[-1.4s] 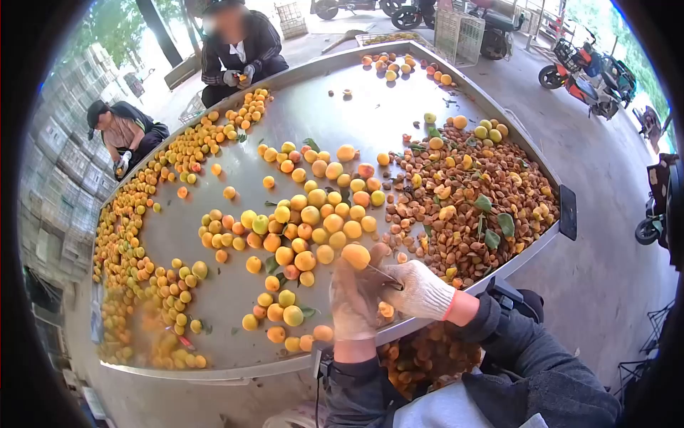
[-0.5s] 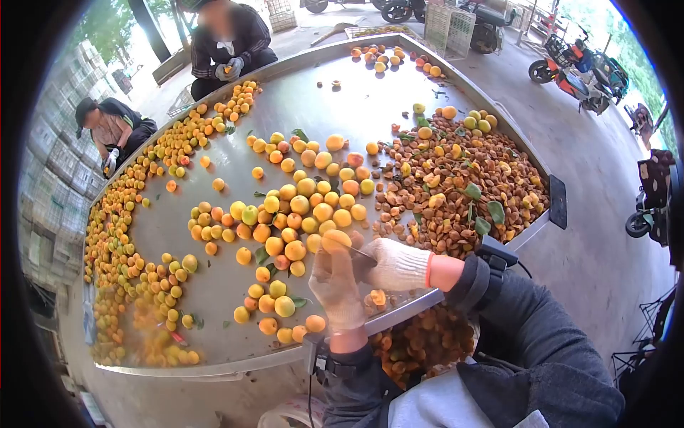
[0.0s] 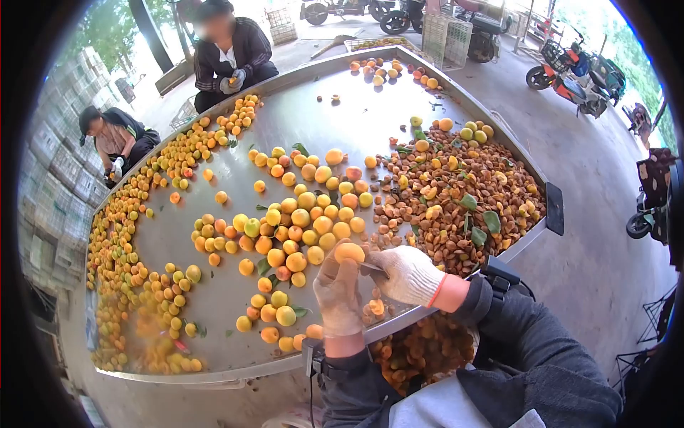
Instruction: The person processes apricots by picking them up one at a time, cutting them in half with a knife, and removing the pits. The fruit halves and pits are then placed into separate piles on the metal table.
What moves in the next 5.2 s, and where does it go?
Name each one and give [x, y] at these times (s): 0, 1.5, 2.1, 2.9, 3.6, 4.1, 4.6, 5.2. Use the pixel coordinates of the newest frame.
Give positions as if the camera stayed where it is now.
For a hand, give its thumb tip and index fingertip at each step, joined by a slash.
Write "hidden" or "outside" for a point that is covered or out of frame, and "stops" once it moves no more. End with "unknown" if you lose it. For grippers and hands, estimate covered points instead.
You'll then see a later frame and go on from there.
curved knife with red handle: [373, 267] [366, 272] [415, 242] [425, 248] [393, 231] [403, 229] [408, 208] [380, 260]
orange apricot: [349, 254] [344, 264] [354, 259] [339, 265] [351, 267] [360, 268] [364, 272] [319, 265]
left hand: [350, 257]/[345, 240] [361, 263]/[344, 243] [364, 267]/[344, 237] [317, 264]/[334, 246] [368, 263]/[360, 247] [343, 259]/[357, 251] [352, 262]/[359, 248] [322, 261]/[320, 248]
right hand: [374, 274]/[365, 268] [353, 284]/[349, 282] [392, 277]/[385, 257] [407, 265]/[396, 260] [351, 234]/[343, 224] [363, 232]/[356, 229] [388, 192]/[388, 182] [384, 274]/[385, 262]

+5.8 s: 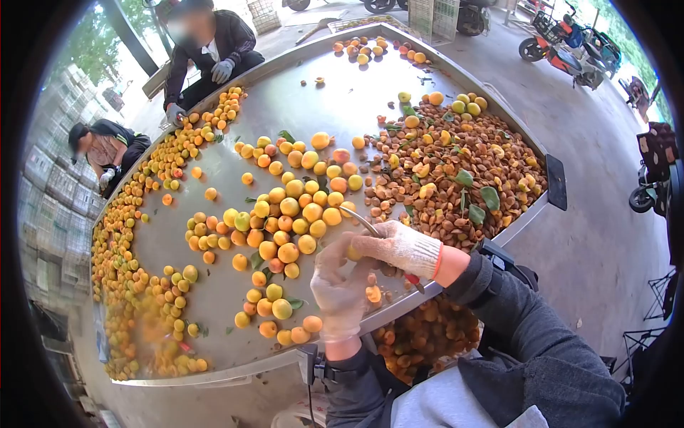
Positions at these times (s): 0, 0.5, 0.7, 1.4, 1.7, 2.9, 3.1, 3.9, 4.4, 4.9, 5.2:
curved knife with red handle: [376, 233] [373, 278] [372, 278] [374, 263] [372, 268] [437, 201] [427, 195] [379, 187] [341, 259] [364, 235] [353, 265]
yellow-green apricot: [356, 259] [340, 258] [342, 257] [357, 252] [356, 255] [346, 264] [350, 264] [352, 264] [346, 262] [341, 261] [355, 270]
left hand: [371, 264]/[351, 232] [323, 268]/[336, 244] [327, 263]/[335, 241] [360, 261]/[345, 234] [362, 264]/[345, 239] [322, 249]/[332, 229] [325, 250]/[335, 232] [341, 251]/[335, 235] [313, 248]/[323, 234] [328, 254]/[323, 236] [336, 254]/[337, 240]
right hand: [356, 245]/[362, 260] [362, 290]/[351, 283] [363, 290]/[349, 282] [363, 276]/[358, 268] [365, 284]/[354, 276] [410, 218]/[394, 211] [391, 193]/[378, 180] [350, 194]/[342, 187] [356, 254]/[340, 246] [363, 245]/[359, 238] [364, 263]/[353, 259]

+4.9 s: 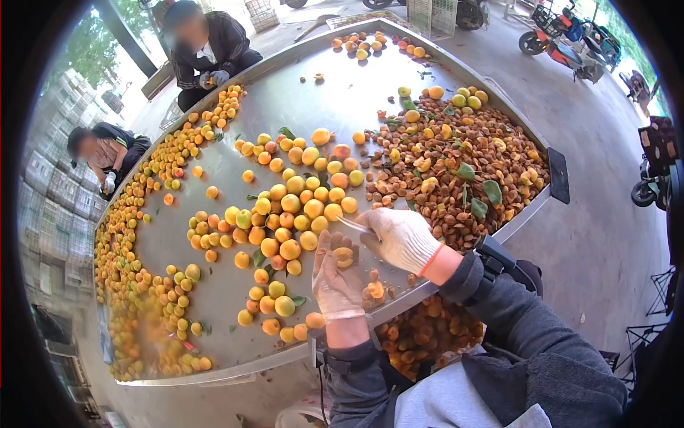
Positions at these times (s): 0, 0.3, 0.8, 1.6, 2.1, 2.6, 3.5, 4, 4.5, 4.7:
curved knife with red handle: [366, 230] [355, 261] [376, 197] [379, 247] [372, 263] [371, 256] [429, 276] [432, 189] [404, 182] [363, 236]
yellow-green apricot: [343, 257] [357, 265] [385, 282] hidden hidden hidden hidden hidden hidden hidden
yellow-orange apricot: [348, 204] [348, 204] [348, 204] [329, 243] [334, 247] [354, 252] [346, 248] [363, 249] [327, 242] [326, 239]
left hand: [330, 250]/[324, 232] [337, 250]/[338, 236] [384, 270]/[379, 244] [316, 247]/[319, 226] [317, 249]/[333, 232] [361, 252]/[345, 232] [339, 249]/[340, 228] [362, 246]/[357, 229] [333, 240]/[327, 230] [320, 239]/[314, 227]
right hand: [365, 240]/[361, 234] [366, 259]/[355, 254] [366, 205]/[369, 200] [366, 256]/[360, 248] [367, 273]/[358, 268] [364, 281]/[359, 280] [409, 273]/[400, 272] [389, 181]/[382, 170] [377, 174]/[376, 170] [346, 232]/[341, 229]

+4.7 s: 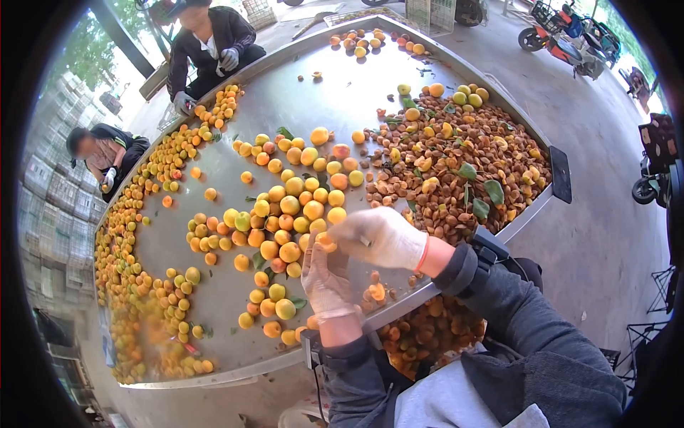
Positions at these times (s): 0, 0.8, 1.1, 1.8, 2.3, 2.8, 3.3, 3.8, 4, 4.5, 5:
curved knife with red handle: [363, 240] [329, 215] [352, 241] [368, 271] [375, 269] [384, 234] [450, 189] [414, 203] [398, 195] [342, 258] [315, 228]
yellow-orange apricot: [337, 215] [334, 220] [331, 250] [338, 260] [358, 262] [371, 252] [355, 257] [355, 257] [344, 257] [317, 244] hidden
left hand: [320, 242]/[314, 230] [380, 285]/[383, 263] [317, 251]/[329, 237] [342, 259]/[334, 240] [369, 273]/[355, 237] [375, 256]/[349, 227] [331, 246]/[345, 227] [335, 246]/[342, 230] [327, 251]/[339, 236] [313, 249]/[317, 235] [364, 290]/[381, 284]
right hand: [346, 236]/[341, 233] [341, 226]/[336, 211] [343, 261]/[322, 232] [362, 282]/[355, 279] [380, 296]/[367, 296] [368, 256]/[364, 237] [418, 205]/[407, 200] [373, 197]/[365, 188] [369, 186]/[368, 179] [345, 261]/[338, 250] [325, 241]/[321, 225]

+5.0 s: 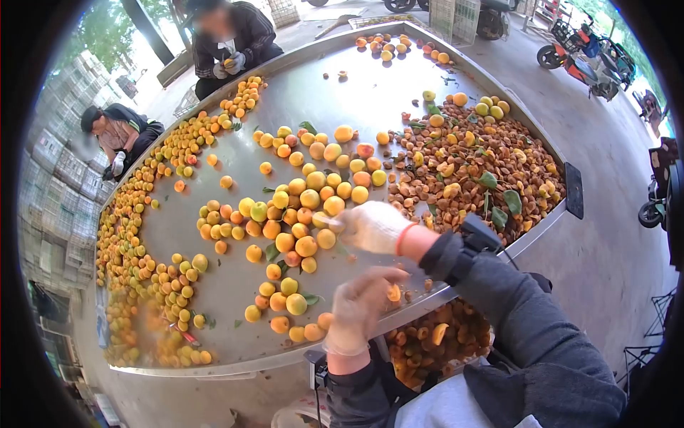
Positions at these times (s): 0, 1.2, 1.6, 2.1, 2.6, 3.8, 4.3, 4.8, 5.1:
curved knife with red handle: [337, 223] [383, 278] [380, 263] [384, 270] [403, 245] [418, 183] [426, 191] [374, 241] [366, 247]
yellow-orange apricot: [326, 239] [349, 259] [359, 258] [365, 263] [389, 252] [388, 274] [354, 256] [349, 248] [343, 247]
left hand: [391, 287]/[406, 282] [345, 269]/[333, 238] [367, 267]/[330, 235] [381, 270]/[361, 243] [396, 265]/[374, 232] [368, 253]/[383, 249] [342, 251]/[348, 238] [345, 252]/[342, 234] [351, 250]/[338, 234]
right hand: [347, 236]/[343, 221] [375, 294]/[365, 288] [373, 283]/[371, 280] [377, 299]/[369, 299] [391, 256]/[387, 236] [383, 199]/[373, 197] [404, 181]/[404, 181] [359, 254]/[366, 242] [359, 257]/[357, 236]

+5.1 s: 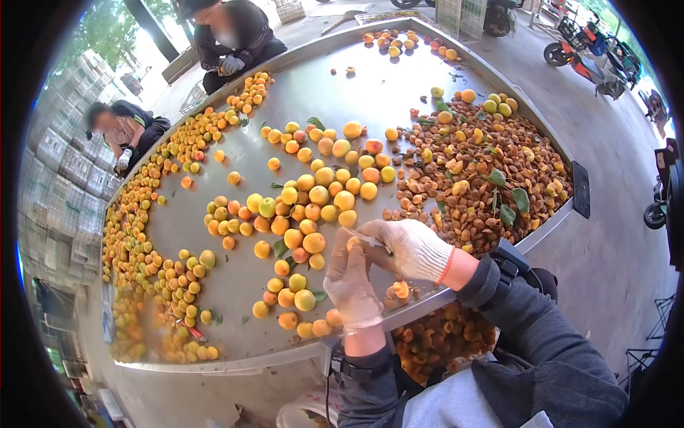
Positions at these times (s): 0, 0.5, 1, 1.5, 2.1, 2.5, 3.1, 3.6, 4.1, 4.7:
curved knife with red handle: [376, 244] [388, 219] [361, 220] [394, 268] [399, 259] [397, 262] [426, 236] [459, 260] [466, 216] [439, 201]
yellow-orange apricot: [353, 244] [408, 285] hidden hidden hidden hidden hidden hidden hidden hidden
yellow apricot: [347, 218] [347, 218] [339, 233] [354, 245] [372, 247] [375, 247] [403, 240] [380, 256] [391, 259] [377, 253]
left hand: [361, 247]/[348, 230] [408, 295]/[409, 272] [307, 258]/[323, 247] [356, 262]/[346, 229] [382, 261]/[360, 227] [391, 253]/[368, 228] [405, 251]/[393, 224] [364, 247]/[379, 230] [374, 248]/[385, 240] [359, 243]/[374, 233]
right hand: [369, 253]/[367, 233] [383, 225]/[386, 217] [346, 247]/[336, 223] [388, 279]/[377, 269] [394, 278]/[385, 273] [389, 265]/[383, 257] [413, 249]/[411, 226] [443, 266]/[429, 261] [424, 211]/[417, 201] [422, 182]/[422, 174]

